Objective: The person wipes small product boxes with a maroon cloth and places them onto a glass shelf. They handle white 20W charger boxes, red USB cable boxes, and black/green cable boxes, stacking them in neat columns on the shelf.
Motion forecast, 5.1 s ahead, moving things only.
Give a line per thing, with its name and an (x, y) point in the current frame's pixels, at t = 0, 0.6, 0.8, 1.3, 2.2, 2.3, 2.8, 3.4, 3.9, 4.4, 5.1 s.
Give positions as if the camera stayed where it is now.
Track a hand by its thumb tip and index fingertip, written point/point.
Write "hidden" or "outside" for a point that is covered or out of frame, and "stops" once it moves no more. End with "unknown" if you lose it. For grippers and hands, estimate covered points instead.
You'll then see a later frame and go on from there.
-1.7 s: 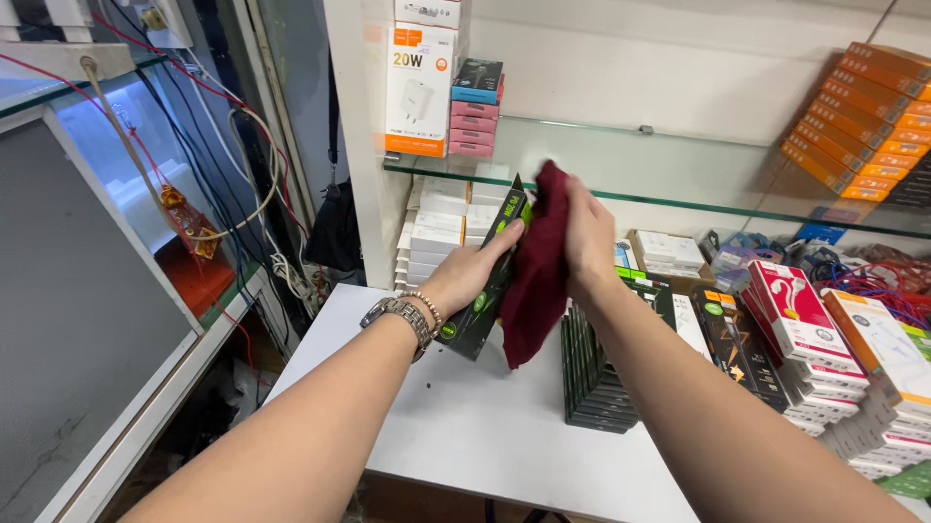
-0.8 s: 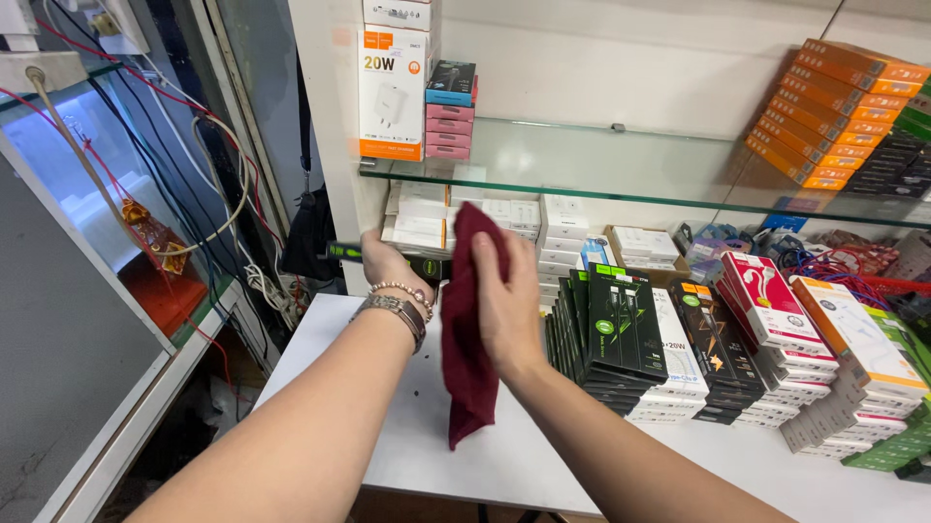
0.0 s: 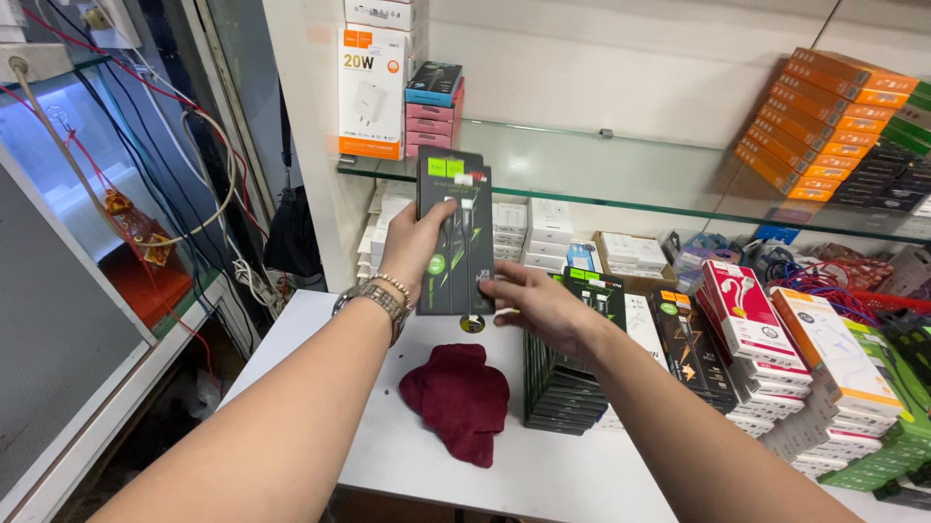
maroon cloth: (458, 400) (458, 400) (458, 400) (458, 400) (458, 400) (458, 400) (458, 400) (453, 359) (442, 315) (470, 267) (477, 314)
black and green cable box: (454, 235) (479, 135) (473, 138) (475, 132) (483, 136) stops
black and green cable box: (595, 302) (595, 302) (595, 302) (595, 302) (598, 324) (605, 329) (531, 278) (361, 300) (393, 266) (430, 315) (411, 280)
left hand: (448, 203)/(445, 205) (478, 184)/(472, 166) (478, 187)/(475, 163) (480, 179)/(473, 166) (566, 280)/(555, 283) (578, 291)/(563, 297) (513, 251)/(514, 264) (316, 254)/(360, 260) (353, 230)/(404, 234) (457, 303)/(463, 278) (371, 258)/(389, 275)
right hand: (487, 282)/(477, 275) (501, 147)/(508, 148) (493, 165)/(501, 154) (491, 156)/(504, 140) (617, 276)/(622, 269) (638, 304)/(639, 301) (560, 272)/(556, 255) (444, 326)/(454, 307) (433, 315)/(440, 290) (457, 220)/(461, 219) (477, 267)/(487, 251)

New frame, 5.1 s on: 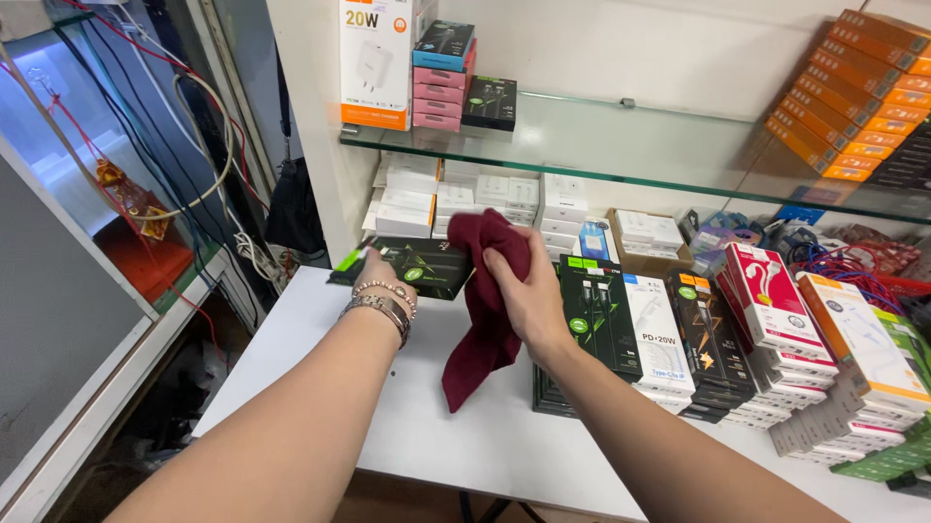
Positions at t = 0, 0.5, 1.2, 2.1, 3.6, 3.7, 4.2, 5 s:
maroon cloth: (484, 302) (488, 306) (494, 374) (494, 374) (486, 364) (503, 313) (619, 310) (615, 241)
black and green cable box: (416, 267) (437, 296) (468, 212) (495, 98) (505, 98) stops
black and green cable box: (596, 320) (596, 320) (596, 320) (596, 320) (596, 320) (596, 320) (596, 320) (541, 290)
left hand: (374, 242)/(394, 259) (411, 270)/(422, 274) (457, 195)/(416, 151) (484, 138)/(492, 124) (448, 252)/(449, 269) (444, 234)/(444, 242) (614, 270)/(598, 298) (553, 285)/(558, 266)
right hand: (487, 258)/(497, 241) (511, 249)/(524, 245) (511, 260)/(496, 243) (505, 129)/(518, 116) (484, 349)/(484, 311) (516, 304)/(524, 273) (623, 323)/(660, 278) (654, 194)/(618, 205)

